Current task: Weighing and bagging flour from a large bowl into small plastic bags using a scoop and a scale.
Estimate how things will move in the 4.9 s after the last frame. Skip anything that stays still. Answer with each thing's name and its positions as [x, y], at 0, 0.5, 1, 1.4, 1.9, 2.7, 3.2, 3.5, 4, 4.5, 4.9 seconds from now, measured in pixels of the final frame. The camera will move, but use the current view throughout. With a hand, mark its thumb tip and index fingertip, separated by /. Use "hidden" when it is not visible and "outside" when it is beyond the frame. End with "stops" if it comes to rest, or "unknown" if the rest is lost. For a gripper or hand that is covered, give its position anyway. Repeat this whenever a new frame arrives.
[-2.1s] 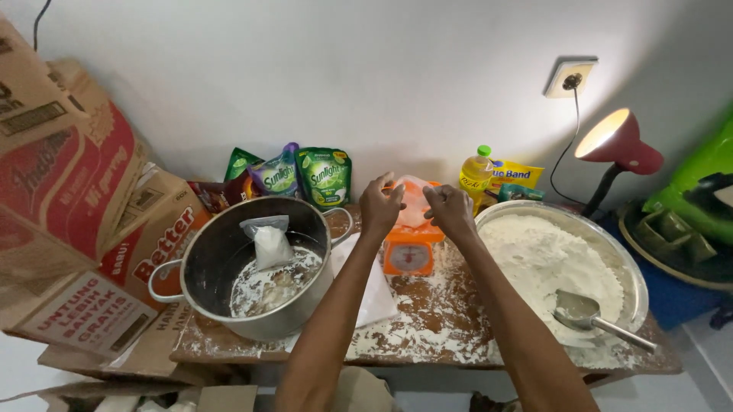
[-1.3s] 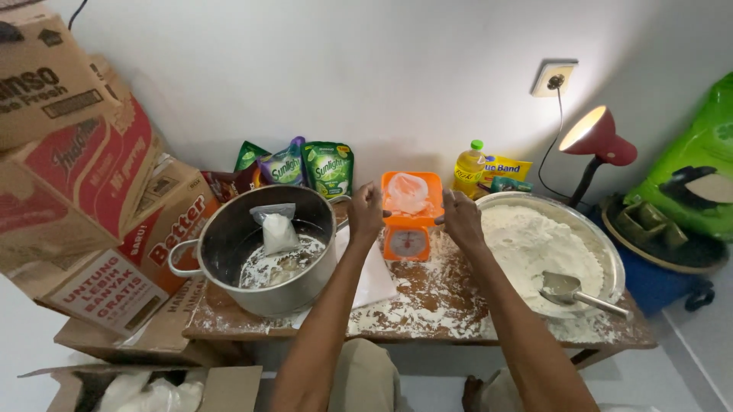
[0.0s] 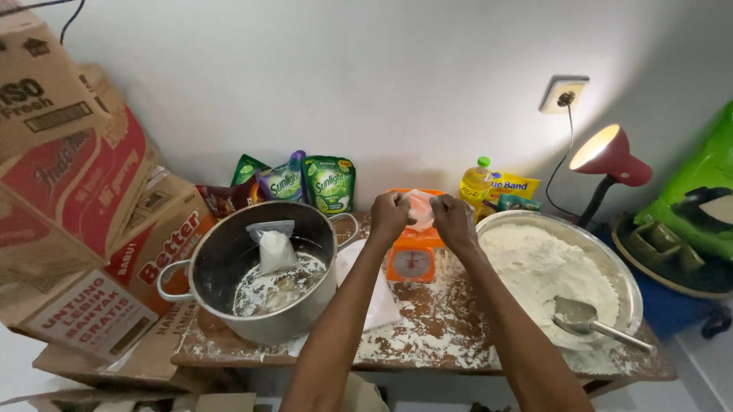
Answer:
small clear plastic bag of flour: [420, 209] [447, 202] [492, 253] [509, 267] [533, 271] [530, 285] [533, 281] stops
metal flour scoop: [582, 318] [582, 318] [582, 318] [582, 318] [582, 318] [582, 318] [570, 316] [570, 317] [576, 310] [570, 302] [571, 301]
left hand: [406, 199]/[410, 205] [436, 193]/[436, 187] [493, 229]/[481, 231] [505, 244]/[496, 252] [526, 259]/[512, 264] [527, 267]/[520, 274] [522, 262]/[517, 269] [523, 265]/[519, 270] stops
right hand: [432, 199]/[432, 213] [464, 192]/[460, 199] [508, 229]/[503, 240] [511, 254]/[518, 251] [521, 268]/[529, 264] [538, 283]/[535, 268] [581, 312]/[596, 313] [592, 318]/[597, 326] [613, 317]/[609, 332] [598, 320]/[601, 331] [593, 321]/[600, 327]

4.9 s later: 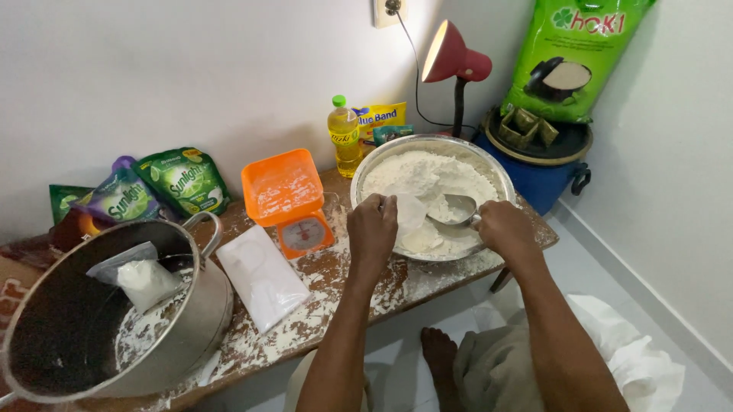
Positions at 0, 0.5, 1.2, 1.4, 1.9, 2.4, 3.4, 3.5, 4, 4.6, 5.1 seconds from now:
small clear plastic bag of flour: [409, 213] [409, 213] [414, 214] [415, 214] [415, 218] [420, 222] [421, 216] [423, 215] [421, 217] stops
metal flour scoop: [458, 212] [458, 211] [471, 207] [474, 208] [467, 218] [453, 222] [429, 210] [430, 210] [418, 217] [410, 218] [404, 218]
left hand: [392, 199]/[393, 208] [392, 197]/[396, 207] [395, 198]/[400, 204] [398, 198]/[402, 203] [403, 197]/[401, 226] [410, 197]/[415, 210] [409, 202]/[413, 206] [409, 203]/[414, 208] [406, 204]/[413, 210] [405, 213]/[413, 220] [406, 211]/[413, 217]
right hand: [475, 224]/[483, 228] [474, 227]/[481, 225] [491, 223]/[498, 226] [499, 227]/[505, 230] [498, 236]/[499, 245] [482, 243]/[490, 249] [461, 190]/[463, 207] [460, 193]/[456, 205] [442, 195]/[438, 201] [427, 203]/[430, 216] [437, 198]/[439, 205]

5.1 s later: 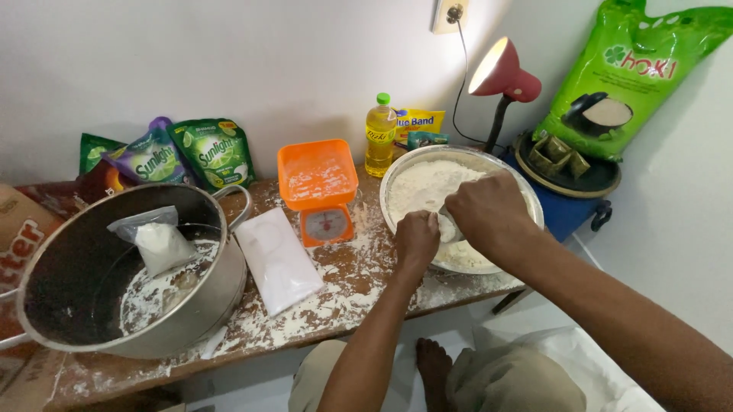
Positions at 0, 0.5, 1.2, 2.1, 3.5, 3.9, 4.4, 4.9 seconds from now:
small clear plastic bag of flour: [446, 230] [441, 227] [444, 227] [442, 227] [451, 205] [456, 205] stops
metal flour scoop: [451, 223] [472, 201] [479, 238] [487, 239] stops
left hand: [434, 218]/[439, 225] [430, 216]/[435, 220] [430, 214]/[433, 214] [429, 213]/[429, 210] [434, 191]/[429, 178] [437, 186]/[441, 180] [440, 184]/[445, 177] [445, 183]/[436, 174]
right hand: [476, 209]/[477, 216] [501, 195]/[494, 205] [497, 235]/[497, 239] [450, 221]/[451, 236] [467, 186]/[464, 195] [479, 189]/[467, 191] [478, 184]/[476, 185] [486, 183]/[483, 187]

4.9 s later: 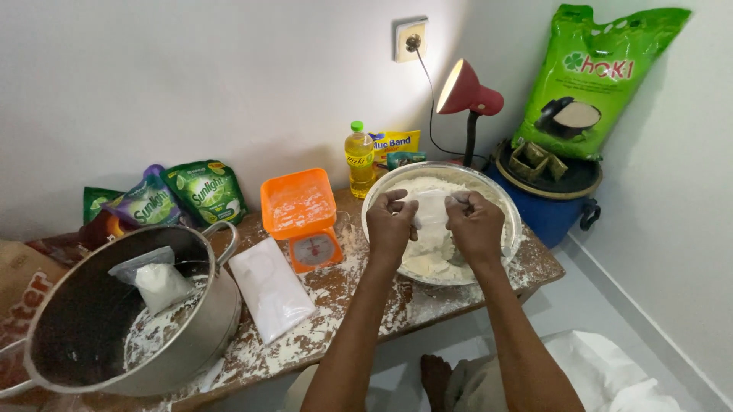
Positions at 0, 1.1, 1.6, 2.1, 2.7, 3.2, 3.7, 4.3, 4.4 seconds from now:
small clear plastic bag of flour: [431, 219] [363, 196] [307, 179] [291, 189] [283, 195] stops
left hand: [414, 201]/[406, 192] [349, 166]/[349, 167] [286, 146]/[289, 147] [270, 168]/[273, 168] [258, 176]/[253, 180] [248, 231]/[252, 230] [253, 257]/[262, 257] [257, 228]/[265, 229] [258, 221]/[264, 221]
right hand: [452, 197]/[451, 201] [383, 169]/[385, 174] [332, 145]/[332, 145] [307, 163]/[309, 167] [304, 168]/[308, 192] [335, 211]/[332, 233] [339, 225]/[336, 244] [325, 226]/[326, 235] [324, 220]/[324, 229]

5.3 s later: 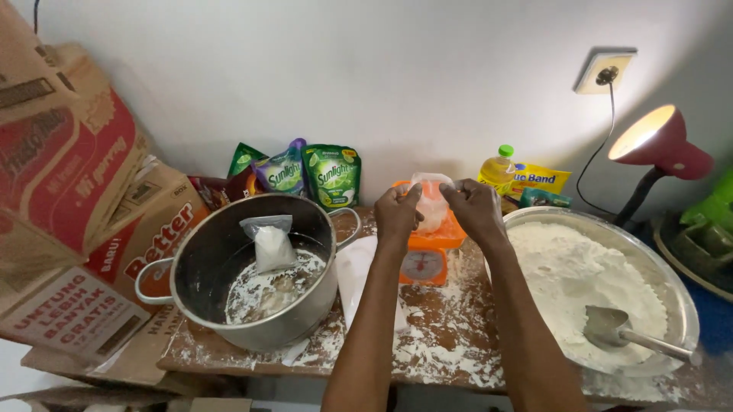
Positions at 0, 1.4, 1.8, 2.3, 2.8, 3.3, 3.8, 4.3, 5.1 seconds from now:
small clear plastic bag of flour: [431, 203] [458, 199] [474, 208] [501, 227] [521, 241] [553, 266] [572, 291] [566, 296] [572, 291]
left hand: [421, 186]/[411, 189] [442, 175]/[447, 178] [455, 182]/[462, 186] [484, 195]/[489, 202] [503, 212]/[504, 214] [547, 229]/[546, 236] [575, 253]/[563, 256] [567, 251]/[558, 261] [561, 256]/[555, 261]
right hand: [444, 190]/[448, 197] [481, 182]/[474, 196] [494, 187]/[491, 205] [526, 202]/[519, 227] [549, 217]/[538, 244] [583, 242]/[571, 267] [605, 256]/[590, 277] [577, 265]/[579, 268] [623, 289]/[626, 283]

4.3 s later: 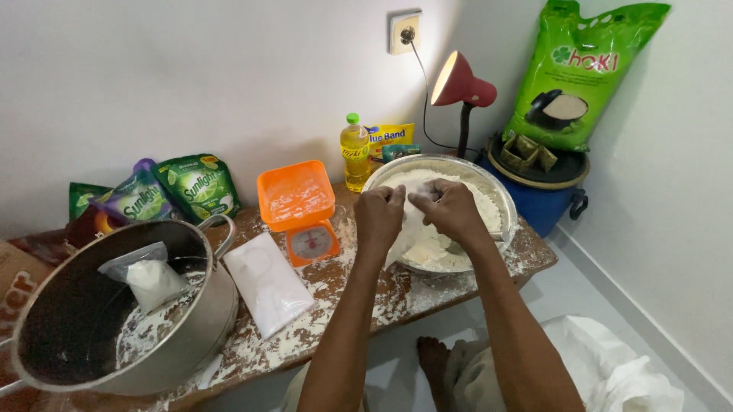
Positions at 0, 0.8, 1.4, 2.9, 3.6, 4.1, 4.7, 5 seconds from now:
small clear plastic bag of flour: [410, 223] [415, 218] [419, 219] [427, 224] stops
metal flour scoop: [472, 239] [472, 239] [460, 240] [461, 214] [472, 213] [483, 218] [465, 224] [465, 224]
left hand: [402, 187]/[402, 198] [401, 193]/[401, 199] [405, 202]/[404, 208] [411, 205]/[412, 211] [413, 203]/[414, 211] [416, 204]/[417, 211] [420, 205]/[422, 211] [424, 206]/[425, 212]
right hand: [410, 196]/[417, 198] [452, 203]/[457, 198] [473, 230]/[473, 233] [477, 232]/[480, 232] [494, 230]/[496, 228] [511, 234]/[511, 234] [496, 233]/[497, 231] [496, 234]/[494, 229]

